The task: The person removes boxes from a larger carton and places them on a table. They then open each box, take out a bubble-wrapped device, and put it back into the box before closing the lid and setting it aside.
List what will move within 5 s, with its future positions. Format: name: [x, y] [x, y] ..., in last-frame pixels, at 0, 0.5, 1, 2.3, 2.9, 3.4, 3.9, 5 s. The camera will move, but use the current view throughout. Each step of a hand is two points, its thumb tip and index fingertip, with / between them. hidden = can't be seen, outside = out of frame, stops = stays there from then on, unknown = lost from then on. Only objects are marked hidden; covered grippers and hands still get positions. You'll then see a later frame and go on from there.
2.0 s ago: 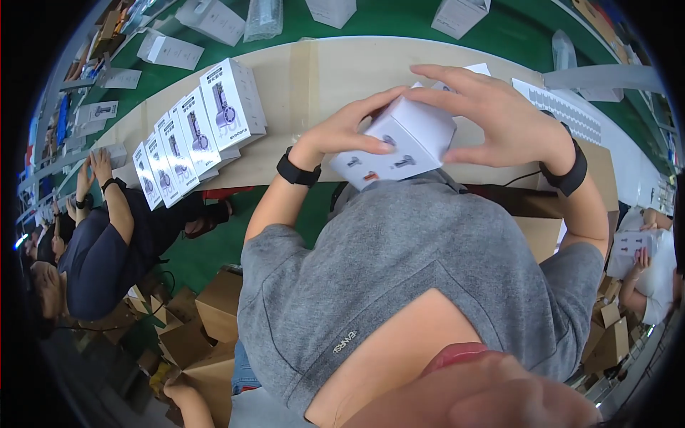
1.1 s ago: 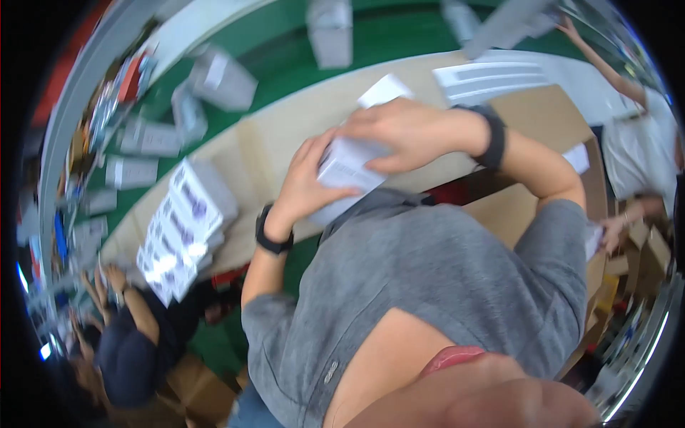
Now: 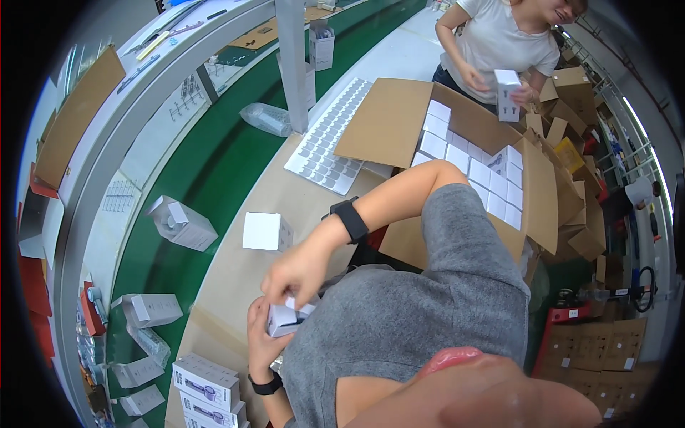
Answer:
white product box: [287, 318] [234, 322] [232, 344] [242, 345] [246, 347] [252, 331] [255, 324] [157, 268]
left hand: [299, 334]/[268, 296] [282, 315]/[244, 300] [262, 306]/[237, 304] [254, 316]/[243, 310] [283, 317]/[276, 314] [273, 313]/[259, 302] [278, 317]/[261, 294] [195, 360]/[177, 363]
right hand: [304, 309]/[281, 309] [244, 278]/[241, 277] [284, 304]/[259, 313] [283, 299]/[274, 299] [290, 302]/[280, 300] [308, 299]/[291, 299] [306, 305]/[289, 303] [159, 267]/[152, 225]

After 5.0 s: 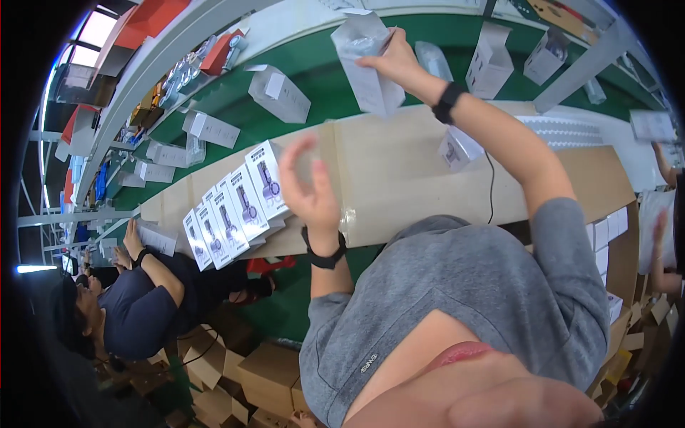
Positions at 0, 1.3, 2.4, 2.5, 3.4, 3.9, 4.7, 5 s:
white product box: [460, 148] [455, 177] [428, 183] [429, 182] [431, 196] [437, 191] [432, 188] [432, 186]
left hand: [323, 155]/[303, 139] [458, 195]/[445, 129] [437, 195]/[436, 145] [438, 196]/[437, 147] [431, 212]/[435, 156] unknown
right hand: [357, 71]/[380, 41] [498, 156]/[483, 124] [440, 182]/[442, 139] [440, 184]/[441, 142] [458, 201]/[443, 168] [472, 197]/[452, 163] [467, 188]/[455, 164] [462, 196]/[464, 182]

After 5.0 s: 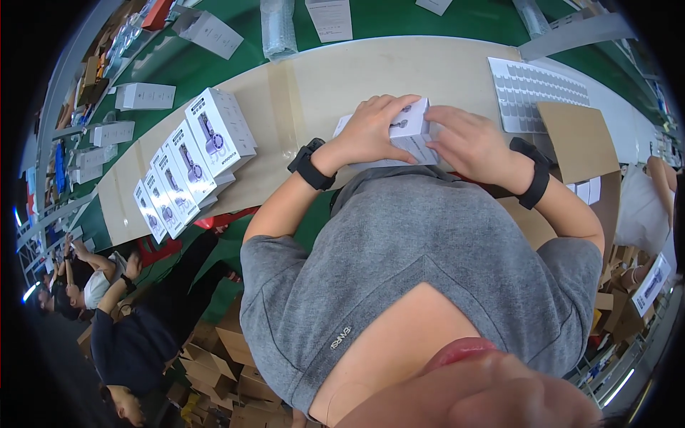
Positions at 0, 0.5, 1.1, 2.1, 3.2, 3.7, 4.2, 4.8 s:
white product box: [398, 134] [408, 118] [412, 104] [421, 109] [424, 108] [436, 105] [414, 135] [432, 86]
bubble-wrapped blue device: hidden hidden hidden [420, 113] [418, 109] [428, 110] [480, 142] [454, 101]
left hand: [412, 161]/[420, 99] [413, 152]/[413, 88] [408, 114]/[393, 97] [398, 124]/[399, 115] [414, 128]/[406, 105] [425, 131]/[417, 110] [461, 166]/[462, 138] [451, 123]/[441, 83]
right hand: [435, 150]/[439, 135] [462, 121]/[458, 88] [434, 55]/[436, 52] [430, 128]/[427, 119] [424, 126]/[423, 102] [436, 124]/[430, 102] [491, 150]/[500, 125] [468, 109]/[466, 84]

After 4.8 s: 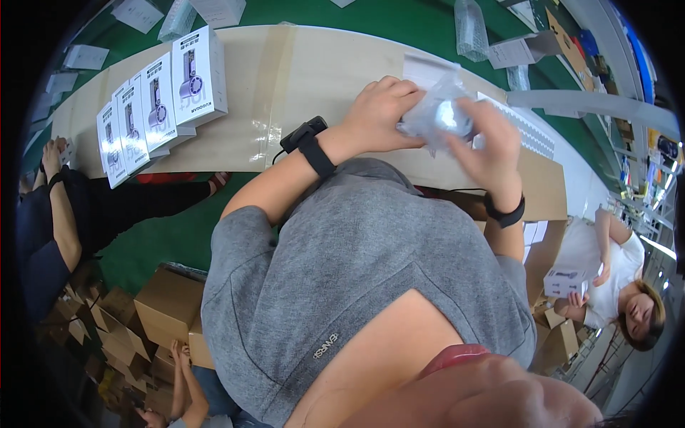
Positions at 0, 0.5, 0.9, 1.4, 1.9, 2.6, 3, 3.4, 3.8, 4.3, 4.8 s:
white product box: [420, 96] [389, 73] [378, 107] [371, 104] [319, 43] outside outside stops
bubble-wrapped blue device: [441, 116] [405, 73] [399, 100] [407, 65] [517, 16] outside stops
white product box: [198, 75] [198, 75] [198, 75] [198, 75] [198, 75] [198, 75] [202, 64] [242, 65] [416, 101] [394, 117] [381, 152]
left hand: [424, 140]/[428, 98] [400, 121]/[398, 89] [411, 130]/[388, 46] [413, 109]/[397, 52] [320, 31]/[310, 20] outside [229, 84]/[180, 68] [244, 105]/[205, 76] [386, 112]/[344, 4] [415, 172]/[405, 66] [405, 189]/[407, 98]
right hand: [448, 131]/[457, 105] [422, 126]/[444, 59] [430, 103]/[446, 81] [442, 65]/[461, 38] [565, 29]/[564, 27] [387, 43]/[392, 25] [398, 113]/[385, 86] [395, 134]/[386, 90] [439, 158]/[420, 68] [464, 161]/[460, 111] [463, 174]/[443, 129]

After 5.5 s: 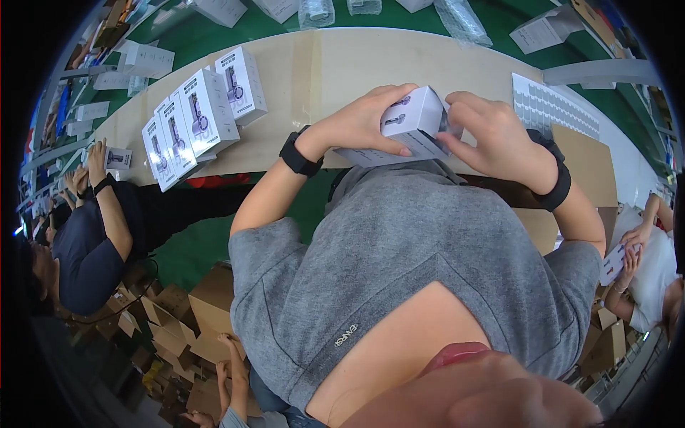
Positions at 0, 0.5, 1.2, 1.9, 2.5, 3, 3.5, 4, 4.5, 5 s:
white product box: [401, 128] [421, 81] [411, 88] [414, 81] [417, 95] [397, 106] [438, 88] [437, 119] [409, 57] hidden
bubble-wrapped blue device: hidden hidden [407, 90] [404, 92] [382, 85] [361, 97] [393, 96] [431, 85] [573, 24] [525, 25]
left hand: [405, 153]/[418, 88] [417, 113]/[402, 79] [402, 100]/[397, 82] [389, 101]/[392, 88] [380, 105]/[383, 77] [369, 119]/[360, 80] [410, 103]/[390, 34] [430, 121]/[416, 68] [410, 58]/[392, 28] outside
right hand: [462, 135]/[459, 124] [445, 34]/[442, 27] [434, 134]/[428, 123] [434, 123]/[432, 119] [436, 118]/[445, 115] [418, 127]/[427, 111] [415, 112]/[414, 73] [441, 81]/[443, 55] [626, 57]/[620, 44] [569, 23]/[582, 16]

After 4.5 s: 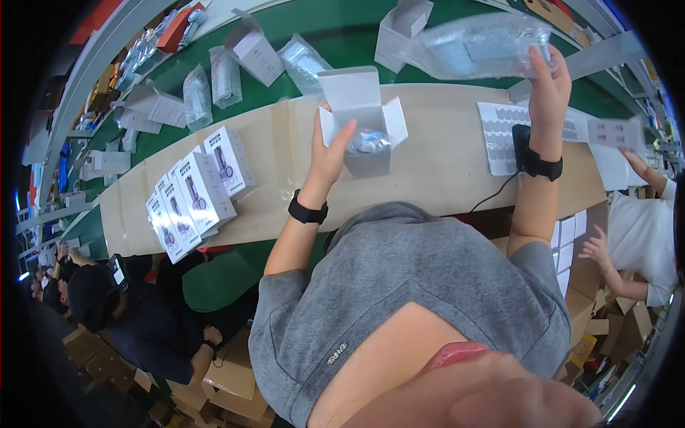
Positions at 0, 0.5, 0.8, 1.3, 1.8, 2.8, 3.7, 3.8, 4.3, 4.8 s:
white product box: [362, 126] [459, 2] [436, 4] [398, 80] stops
bubble-wrapped blue device: [482, 48] [444, 69] [421, 82] stops
white product box: [203, 193] [203, 193] [203, 193] [212, 183] [230, 169] [399, 156] [408, 182] stops
left hand: [365, 125]/[348, 102] [477, 20]/outside [463, 25]/outside [250, 179]/[211, 172] [242, 181]/[212, 179] [407, 187]/[391, 118] [422, 203]/[417, 144] [419, 202]/[414, 144] [423, 200]/[416, 146] [428, 199]/[419, 145]
right hand: [535, 49]/[530, 40] [491, 42]/[501, 28] [473, 73]/[475, 55] [428, 118]/[414, 97] [387, 141]/[368, 121] [434, 164]/[411, 128] [450, 179]/[429, 147] [445, 181]/[422, 150] [449, 183]/[426, 154] [448, 186]/[428, 159]

